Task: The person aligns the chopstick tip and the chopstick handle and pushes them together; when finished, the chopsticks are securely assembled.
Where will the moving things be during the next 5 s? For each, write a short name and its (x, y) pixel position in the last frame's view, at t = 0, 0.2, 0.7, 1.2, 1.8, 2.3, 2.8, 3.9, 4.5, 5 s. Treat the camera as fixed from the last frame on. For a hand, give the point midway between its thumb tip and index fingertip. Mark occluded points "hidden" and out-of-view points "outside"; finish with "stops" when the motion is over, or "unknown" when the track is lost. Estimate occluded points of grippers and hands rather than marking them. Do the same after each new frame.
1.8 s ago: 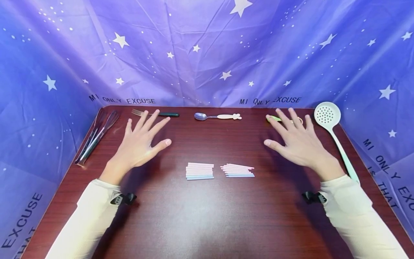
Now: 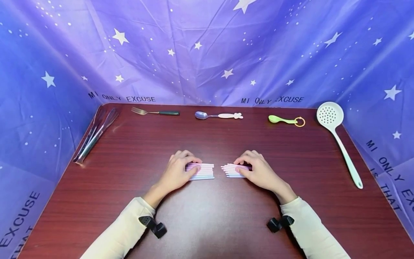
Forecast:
pink chopstick tip: (241, 166) (240, 166) (241, 166) (241, 166) (241, 163) (236, 161) (234, 162) (232, 166) stops
left hand: (203, 166) (202, 167) (202, 167) (202, 165) (200, 160) (207, 161) (209, 162) (212, 167) (214, 169) (214, 170)
right hand: (239, 168) (239, 168) (240, 168) (240, 167) (238, 164) (232, 162) (231, 163) (228, 168) stops

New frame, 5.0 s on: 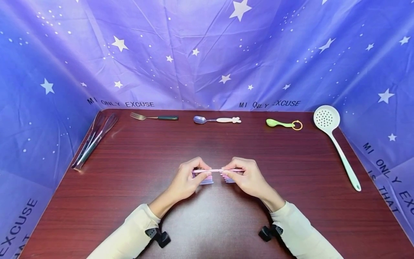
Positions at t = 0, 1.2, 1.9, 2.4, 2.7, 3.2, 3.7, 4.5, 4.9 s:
pink chopstick handle: (206, 170) (202, 168) (177, 151) (160, 137) (153, 136) (153, 140) stops
pink chopstick tip: (232, 170) (233, 167) (204, 146) (184, 127) (176, 126) (174, 131) stops
left hand: (213, 174) (197, 170) (169, 154) (156, 140) (151, 138) (149, 142) (150, 143) (180, 152) (198, 167)
right hand: (225, 174) (230, 170) (235, 166) (235, 171) stops

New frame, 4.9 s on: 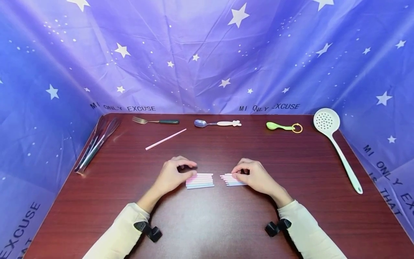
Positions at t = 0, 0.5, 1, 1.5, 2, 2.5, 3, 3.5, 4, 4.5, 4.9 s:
pink chopstick handle: (200, 174) (200, 174) (199, 175) (199, 174) (197, 166) (203, 163) (203, 163) (204, 164) (205, 165) stops
pink chopstick tip: (233, 174) (233, 174) (235, 174) (236, 174) (239, 171) (238, 166) (234, 164) stops
left hand: (198, 170) (203, 177) (202, 176) (201, 175) (200, 168) (205, 164) (206, 163) (207, 165) (207, 167) (208, 167) (211, 168)
right hand: (236, 176) (236, 176) (236, 176) (236, 175) (237, 172) (235, 167) (231, 166) (229, 167) stops

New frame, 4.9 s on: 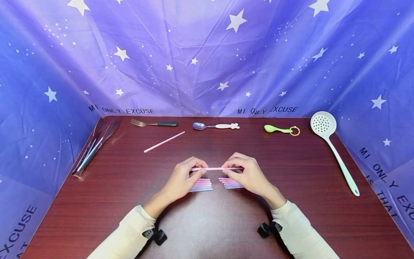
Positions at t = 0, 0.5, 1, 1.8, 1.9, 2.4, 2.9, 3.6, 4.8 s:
pink chopstick handle: (205, 169) (206, 170) (207, 170) (203, 170) (203, 170) (186, 167) (163, 156) (156, 151) (157, 149)
pink chopstick tip: (231, 169) (230, 169) (230, 169) (231, 169) (231, 169) (216, 165) (188, 146) (177, 140) (177, 138)
left hand: (209, 171) (209, 171) (209, 172) (197, 173) (194, 173) (176, 170) (154, 161) (148, 155) (169, 159)
right hand: (225, 171) (224, 172) (224, 172) (226, 172) (226, 172) (231, 170) (236, 177) stops

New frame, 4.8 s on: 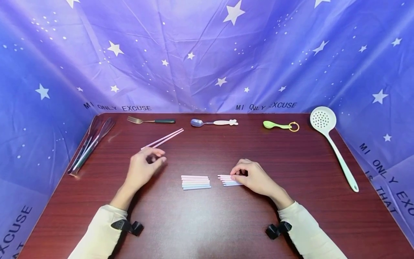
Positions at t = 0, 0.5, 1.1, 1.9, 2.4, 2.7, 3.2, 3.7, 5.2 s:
pink chopstick handle: (195, 176) (195, 176) (193, 177) (192, 171) (197, 164) (197, 165) (198, 167) stops
pink chopstick tip: (230, 176) (230, 176) (230, 176) (233, 173) (232, 166) (231, 165) (229, 168) stops
left hand: (166, 157) (193, 175) (195, 179) (193, 172) (198, 166) (199, 167) (201, 169) (201, 169) (205, 172)
right hand: (235, 178) (235, 177) (234, 177) (236, 175) (236, 168) (235, 167) (233, 169) (233, 170) (227, 172)

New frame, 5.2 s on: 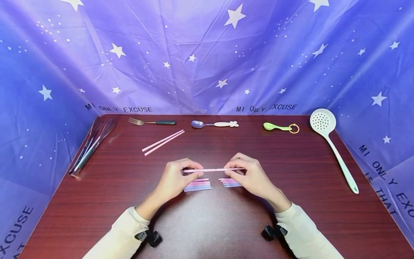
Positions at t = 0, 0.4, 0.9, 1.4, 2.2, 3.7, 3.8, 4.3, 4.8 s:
pink chopstick handle: (199, 170) (200, 171) (202, 170) (203, 172) (201, 171) (161, 154) (161, 154) stops
pink chopstick tip: (230, 169) (229, 169) (228, 169) (228, 170) (230, 168) (185, 146) (184, 145) (179, 141) (178, 140)
left hand: (206, 172) (205, 173) (206, 173) (207, 174) (202, 174) (158, 157) (157, 156) (154, 157) (154, 158)
right hand: (228, 173) (226, 172) (225, 172) (225, 173) (228, 172) (236, 179) stops

